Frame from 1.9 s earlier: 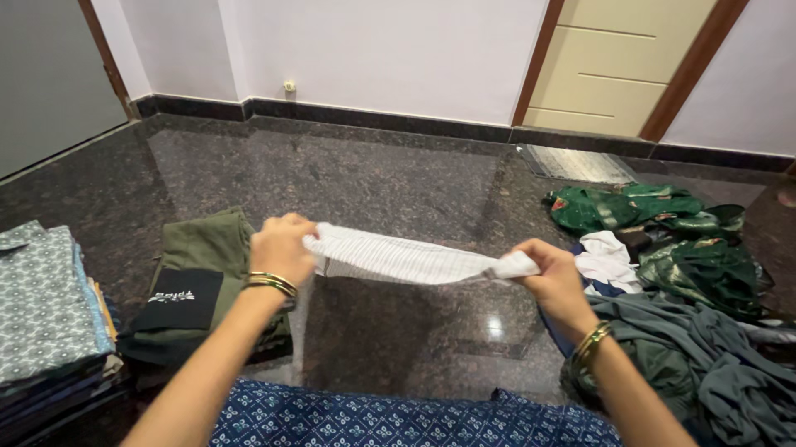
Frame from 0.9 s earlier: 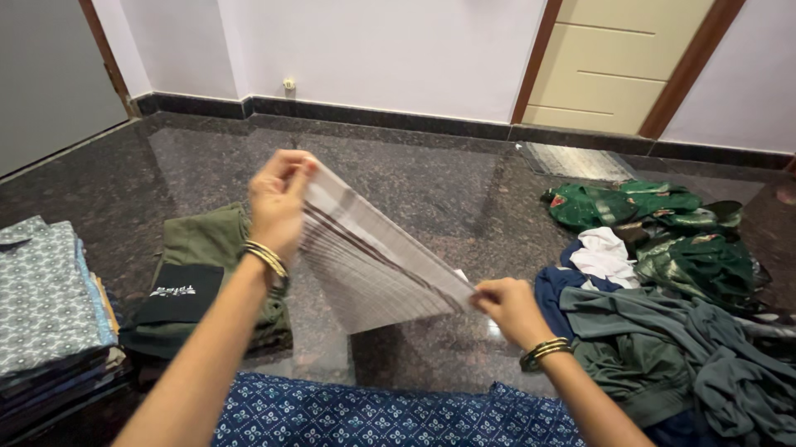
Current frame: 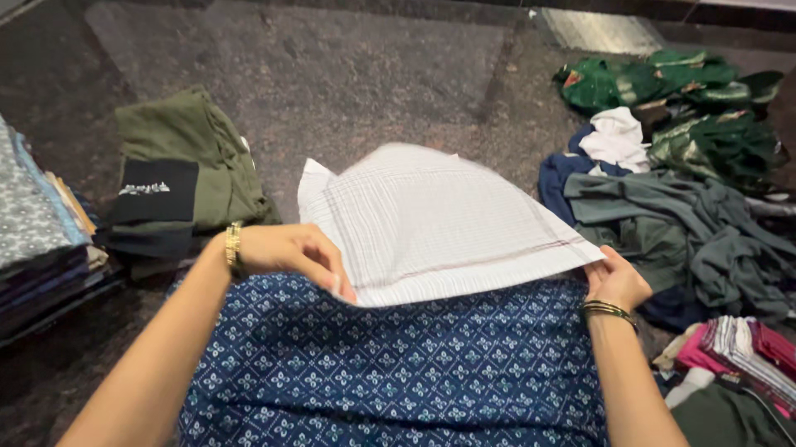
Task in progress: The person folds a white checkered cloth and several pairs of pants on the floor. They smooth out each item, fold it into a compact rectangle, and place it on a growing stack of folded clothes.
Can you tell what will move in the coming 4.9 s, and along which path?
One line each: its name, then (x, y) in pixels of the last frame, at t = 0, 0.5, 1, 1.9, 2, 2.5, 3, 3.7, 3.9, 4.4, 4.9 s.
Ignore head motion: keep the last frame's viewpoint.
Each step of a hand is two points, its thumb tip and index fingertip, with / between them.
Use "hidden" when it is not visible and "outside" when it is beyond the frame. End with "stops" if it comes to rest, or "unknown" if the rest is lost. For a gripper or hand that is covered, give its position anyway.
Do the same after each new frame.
white checkered cloth: (435, 226) (412, 227) (375, 224) (413, 191) (418, 159) (451, 193) (463, 158) (477, 115) (479, 122) (458, 124) (447, 142)
left hand: (329, 289)/(338, 295) (438, 290)/(444, 290) (431, 271)/(435, 254) (337, 98)/(332, 95) (328, 75)/(326, 72) (456, 119)/(456, 113) (458, 120)/(440, 89) (430, 159)/(433, 147) (421, 167)/(417, 158) (344, 131)/(354, 120) (335, 161)/(338, 151)
right hand: (609, 252)/(608, 247) (483, 247)/(482, 238) (441, 274)/(440, 260) (516, 211)/(506, 196) (554, 157)/(551, 131) (452, 160)/(464, 94) (508, 72)/(499, 69) (541, 24)/(539, 6) (591, 7)/outside (607, 79)/(609, 71) (607, 99)/(607, 93)

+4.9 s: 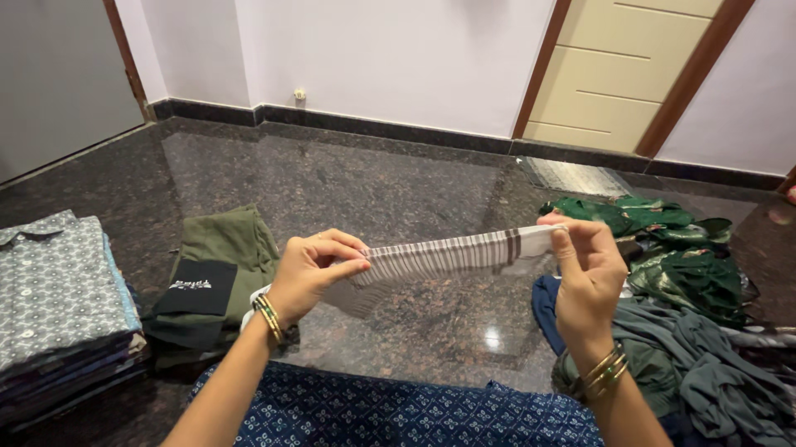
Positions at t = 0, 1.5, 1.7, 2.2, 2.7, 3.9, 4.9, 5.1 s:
white checkered cloth: (448, 256) (455, 332) (465, 355) (467, 303) (467, 293) (453, 299) (438, 293) (433, 285)
left hand: (363, 266)/(366, 259) (449, 321)/(445, 316) (439, 335)/(432, 312) (425, 356)/(434, 340) (462, 338)/(458, 313) (343, 306)/(356, 294) (315, 268)/(320, 258) (306, 259)/(310, 254)
right hand: (557, 233)/(557, 229) (451, 333)/(440, 306) (480, 321)/(467, 310) (530, 290)/(516, 271) (503, 293)/(491, 274) (570, 286)/(559, 270) (562, 295)/(551, 281) (554, 299)/(541, 285)

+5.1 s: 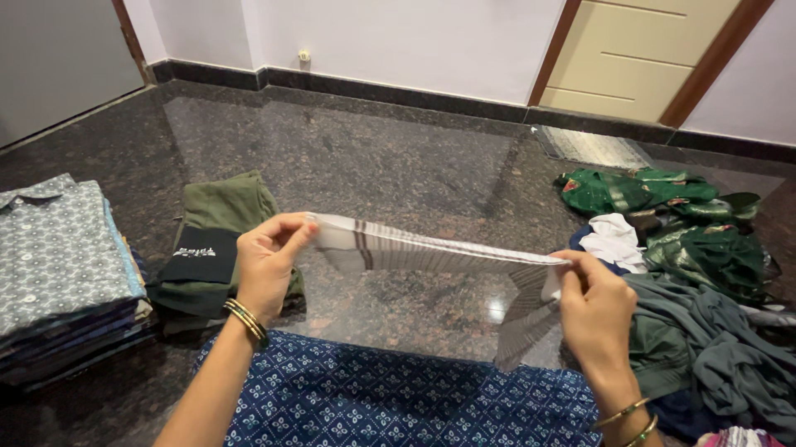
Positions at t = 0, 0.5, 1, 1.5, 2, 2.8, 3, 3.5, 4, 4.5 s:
white checkered cloth: (442, 255) (421, 265) (409, 307) (426, 282) (440, 332) (397, 307) (383, 304) (393, 253) (433, 241) (470, 154)
left hand: (310, 226)/(314, 221) (291, 205)/(281, 191) (286, 221)/(295, 216) (423, 313)/(427, 306) (434, 336)/(435, 327) (465, 217)/(479, 210) (419, 180)/(428, 174) (372, 142)/(380, 139) (347, 182)/(349, 178) (375, 192)/(376, 170)
right hand: (567, 270)/(555, 256) (528, 287)/(522, 282) (519, 312)/(502, 308) (467, 329)/(467, 321) (441, 342)/(444, 333) (441, 287)/(454, 254) (425, 319)/(439, 301) (425, 324)/(443, 302) (530, 265)/(539, 260) (538, 208)/(551, 184)

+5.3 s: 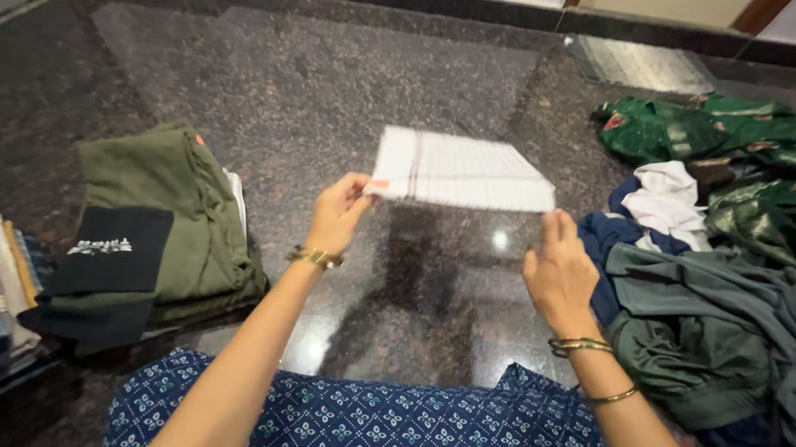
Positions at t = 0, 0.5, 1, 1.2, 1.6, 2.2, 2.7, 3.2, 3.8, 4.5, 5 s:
white checkered cloth: (460, 171) (410, 267) (411, 282) (405, 280) (406, 274) (409, 279) (406, 279) (399, 278) (403, 281) (413, 288) (425, 312)
left hand: (371, 198)/(378, 188) (341, 307)/(349, 301) (362, 305)/(360, 303) (413, 314)/(412, 288) (387, 277)/(378, 251) (385, 249)/(374, 225) (346, 292)/(347, 270) (397, 346)/(394, 314) (400, 345)/(398, 323) (353, 331)/(361, 318) (367, 297)/(373, 292)
right hand: (532, 253)/(544, 217) (482, 332)/(470, 314) (476, 327)/(469, 312) (432, 317)/(437, 290) (417, 296)/(431, 271) (434, 256)/(451, 231) (480, 312)/(474, 293) (456, 325)/(450, 317) (456, 336)/(445, 311) (479, 327)/(476, 319) (478, 321)/(486, 295)

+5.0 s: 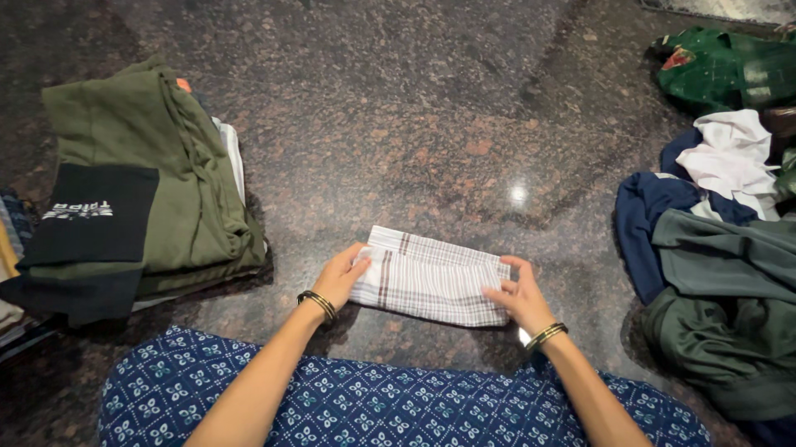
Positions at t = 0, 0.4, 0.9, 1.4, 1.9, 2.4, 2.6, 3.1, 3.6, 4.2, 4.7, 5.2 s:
white checkered cloth: (433, 279) (435, 276) (436, 276) (438, 272) (437, 274) (433, 275) (438, 274) (428, 271) (427, 266) (395, 258) (395, 271) (393, 275)
left hand: (369, 261)/(377, 255) (383, 285)/(373, 247) (376, 278)/(385, 255) (375, 275)/(383, 237) (373, 279)/(376, 247) (428, 284)/(431, 247) (433, 289)/(433, 250) (429, 289)/(416, 252) (445, 301)/(446, 266) (404, 283)/(406, 252) (358, 265)/(360, 256) (373, 267)/(356, 259)
right hand: (492, 293)/(503, 263) (496, 305)/(490, 284) (496, 303)/(492, 274) (499, 299)/(499, 265) (492, 299)/(499, 262) (433, 288)/(446, 253) (458, 279)/(489, 250) (479, 292)/(505, 291) (458, 285)/(473, 272) (408, 293)/(398, 267) (398, 305)/(381, 284) (423, 306)/(433, 282)

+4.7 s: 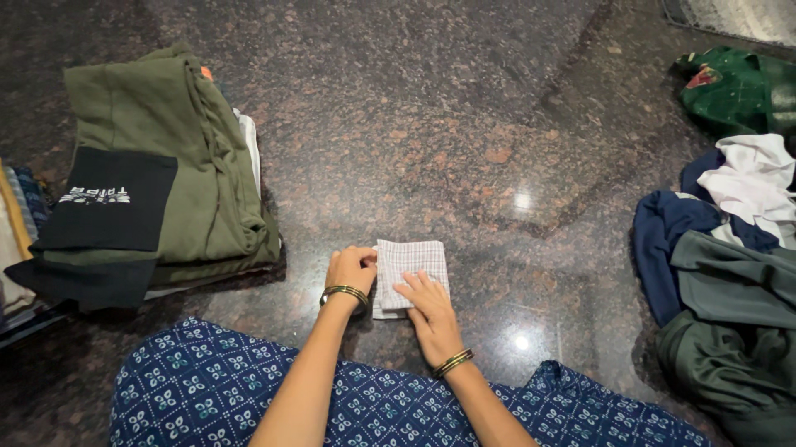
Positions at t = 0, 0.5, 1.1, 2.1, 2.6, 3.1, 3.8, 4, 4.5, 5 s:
white checkered cloth: (410, 273) (408, 278) (407, 277) (480, 270) (674, 389) outside outside outside outside outside
left hand: (373, 264)/(376, 256) (388, 268)/(371, 259) (375, 253)/(371, 241) (425, 258)/(417, 263) (633, 296)/(728, 356) outside outside outside outside (711, 375)/(705, 365)
right hand: (413, 308)/(397, 286) (436, 311)/(449, 288) (435, 311)/(423, 293) (484, 292)/(494, 295) outside/(734, 403) outside outside outside outside outside

